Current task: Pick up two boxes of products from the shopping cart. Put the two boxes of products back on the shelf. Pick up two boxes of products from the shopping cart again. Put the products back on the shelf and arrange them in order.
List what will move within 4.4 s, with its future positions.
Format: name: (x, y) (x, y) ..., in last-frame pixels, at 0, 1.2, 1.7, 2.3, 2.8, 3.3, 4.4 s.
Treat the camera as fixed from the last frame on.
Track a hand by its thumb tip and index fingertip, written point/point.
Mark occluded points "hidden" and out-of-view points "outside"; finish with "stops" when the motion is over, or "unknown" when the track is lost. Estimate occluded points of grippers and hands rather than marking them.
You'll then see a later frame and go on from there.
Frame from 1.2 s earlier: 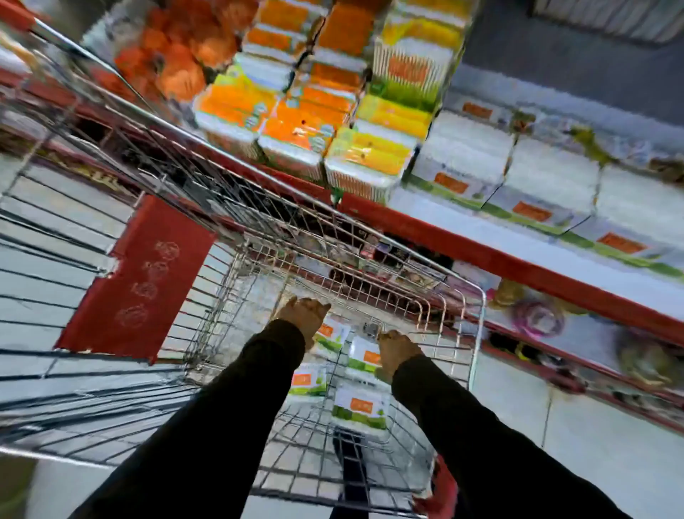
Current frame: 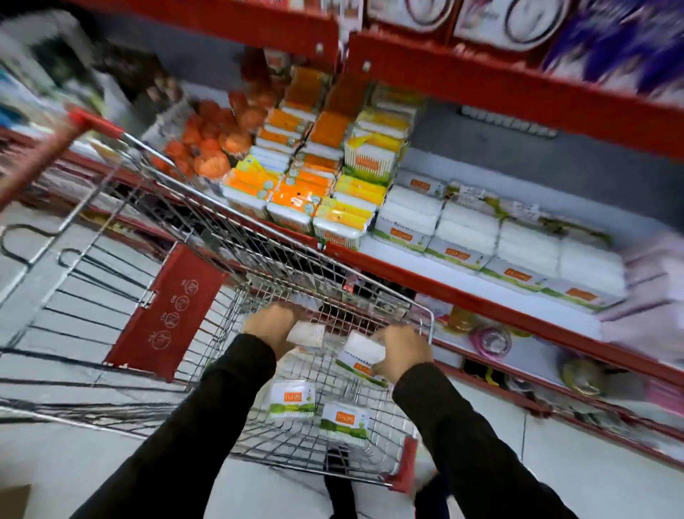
white and green cotton bud box: (305, 335) (402, 249) (398, 245) stops
white and green cotton bud box: (361, 357) (441, 265) (455, 261) stops
white and green cotton bud box: (292, 398) (292, 398) (292, 398) (299, 397) (304, 401) (304, 407) (506, 314)
white and green cotton bud box: (345, 422) (345, 422) (345, 422) (341, 416) (339, 419) (338, 417) (586, 333)
left hand: (294, 336)/(301, 317) (383, 240)/(404, 223) (393, 281)/(403, 257) (285, 410)/(291, 371) (292, 411)/(301, 375) (291, 393)/(292, 385) (503, 318)/(520, 283)
right hand: (375, 369)/(375, 342) (479, 273)/(463, 252) (432, 302)/(437, 272) (355, 421)/(357, 396) (349, 422)/(350, 399) (354, 420)/(358, 398) (615, 349)/(612, 316)

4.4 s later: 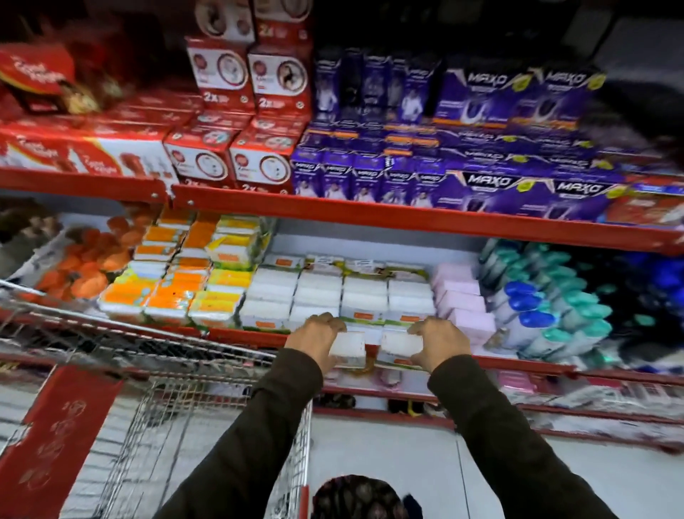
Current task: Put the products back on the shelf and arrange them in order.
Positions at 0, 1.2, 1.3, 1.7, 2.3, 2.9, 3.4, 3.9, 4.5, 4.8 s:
white and green cotton bud box: (346, 349) (372, 322) (371, 321) (365, 321) stops
white and green cotton bud box: (400, 348) (411, 326) stops
left hand: (335, 353)/(343, 323) (371, 325)/(372, 299) (372, 316)/(367, 301) (356, 321)/(359, 337) (350, 314)/(354, 334) (297, 317)/(297, 331) (297, 306)/(297, 320) (281, 312)/(291, 329) (244, 297)/(257, 316) (251, 296)/(254, 312)
right hand: (412, 354)/(409, 330) (414, 330)/(416, 308) (411, 321)/(418, 311) (427, 328)/(416, 343) (427, 316)/(413, 330) (390, 319)/(377, 337) (380, 316)/(370, 335) (369, 316)/(357, 335) (337, 304)/(326, 328) (318, 301)/(316, 321)

